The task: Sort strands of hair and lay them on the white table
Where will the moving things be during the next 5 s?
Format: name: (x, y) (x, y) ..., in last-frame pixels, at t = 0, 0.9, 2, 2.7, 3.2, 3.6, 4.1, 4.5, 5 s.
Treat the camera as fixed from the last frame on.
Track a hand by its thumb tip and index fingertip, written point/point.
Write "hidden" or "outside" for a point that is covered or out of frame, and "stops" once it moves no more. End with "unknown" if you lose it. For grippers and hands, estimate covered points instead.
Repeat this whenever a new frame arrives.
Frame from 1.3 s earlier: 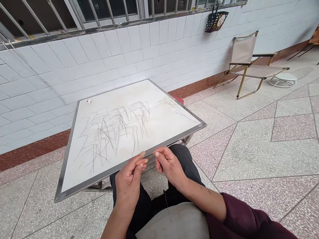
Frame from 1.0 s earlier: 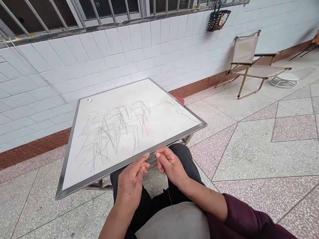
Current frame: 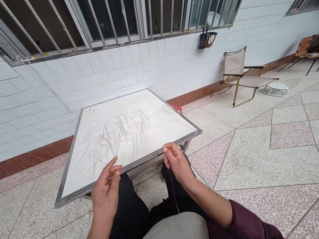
long thin hair strand: (172, 185) (162, 144) (156, 154) (153, 152) (152, 156) (153, 153) stops
left hand: (119, 169)/(116, 158) (160, 139)/(159, 133) (154, 151)/(156, 140) (151, 149)/(153, 138) (152, 155)/(154, 141) (150, 151)/(151, 138) (146, 144)/(145, 137) (148, 151)/(149, 139) (146, 151)/(150, 140)
right hand: (164, 148)/(164, 151) (161, 145)/(163, 145) (156, 154)/(155, 155) (154, 153)/(154, 154) (155, 157)/(152, 157) (154, 155)/(152, 155) (156, 150)/(155, 150) stops

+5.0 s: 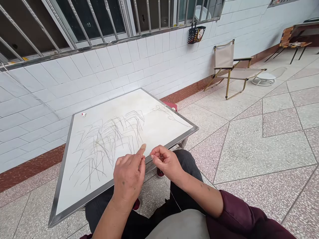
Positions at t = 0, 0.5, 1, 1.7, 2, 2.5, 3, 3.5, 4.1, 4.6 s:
left hand: (142, 159)/(145, 146) (141, 159)/(143, 146) (136, 162)/(142, 148) (139, 159)/(139, 144) (140, 156)/(140, 144) (141, 154)/(142, 141) (145, 152)/(143, 142) (144, 150)/(141, 141) (141, 148)/(137, 140) (137, 146)/(132, 138)
right hand: (152, 157)/(151, 158) (151, 157)/(150, 157) (153, 155)/(152, 155) (151, 157)/(149, 156) (150, 159)/(149, 157) (149, 160)/(149, 159) (150, 160)/(147, 159) (150, 160)/(146, 159) (150, 162)/(145, 161) (152, 163)/(147, 162)

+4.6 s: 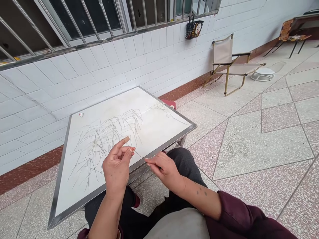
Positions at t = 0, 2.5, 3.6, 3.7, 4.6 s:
long thin hair strand: (140, 155) (143, 128) stops
long thin hair strand: hidden (169, 119) (134, 168) (136, 170) (139, 177)
left hand: (133, 147)/(128, 139) (115, 167)/(114, 162) (130, 169)/(130, 160) (131, 169)/(131, 161) (135, 176)/(137, 163)
right hand: (149, 164)/(144, 163) (170, 121)/(169, 122) (135, 171)/(134, 169) (135, 172)/(135, 171) (140, 173)/(140, 176)

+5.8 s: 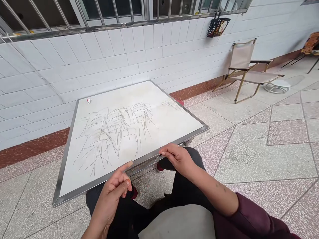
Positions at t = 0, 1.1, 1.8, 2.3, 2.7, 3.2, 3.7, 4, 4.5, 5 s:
left hand: (131, 175)/(132, 162) (155, 164)/(152, 152) (154, 170)/(158, 156) (157, 163)/(153, 150) (157, 162)/(155, 150) (156, 165)/(155, 151) (153, 167)/(153, 151) (143, 163)/(139, 149) (157, 159)/(152, 146) (157, 156)/(149, 144)
right hand: (162, 152)/(158, 155) (157, 162)/(155, 164) (161, 165)/(158, 170) (162, 159)/(160, 162) (162, 157)/(160, 160) (164, 154)/(163, 156) (167, 151)/(165, 154) (170, 150)/(168, 151) (162, 162)/(160, 160) (160, 163)/(158, 163)

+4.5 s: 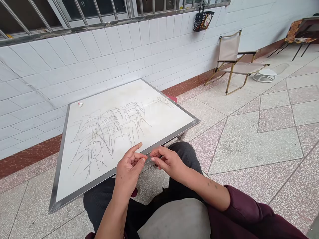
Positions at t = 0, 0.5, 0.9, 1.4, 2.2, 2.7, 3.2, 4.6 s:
long thin hair strand: (149, 157) (148, 158) (148, 156) (146, 157) (145, 156) (149, 156) (147, 159) (142, 160)
left hand: (146, 157)/(142, 145) (146, 154)/(139, 143) (146, 153)/(138, 142) (144, 151)/(138, 143) (144, 151)/(136, 142) (148, 157)/(143, 147) (144, 155)/(138, 146) (140, 156)/(132, 149)
right hand: (152, 159)/(150, 158) (150, 160)/(149, 161) (150, 160)/(148, 160) (148, 163)/(145, 161) (149, 162)/(146, 161) (151, 158)/(149, 155) (147, 164)/(149, 160) (146, 168)/(142, 165)

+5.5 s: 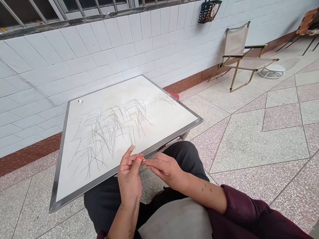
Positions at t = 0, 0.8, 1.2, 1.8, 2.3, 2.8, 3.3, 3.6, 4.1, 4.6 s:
left hand: (139, 156)/(132, 146) (141, 157)/(129, 145) (141, 157)/(131, 146) (142, 157)/(133, 146) (143, 158)/(135, 149) (141, 158)/(133, 148) (144, 158)/(137, 148) (142, 158)/(133, 149) (136, 157)/(125, 148) (141, 157)/(131, 148)
right hand: (150, 166)/(142, 163) (147, 170)/(145, 169) (149, 167)/(147, 165) (146, 165)/(146, 165) (144, 164)/(148, 164) (144, 167)/(146, 165) (146, 165)/(148, 164) (145, 167)/(147, 165) (146, 168)/(148, 168) (145, 166)/(144, 164)

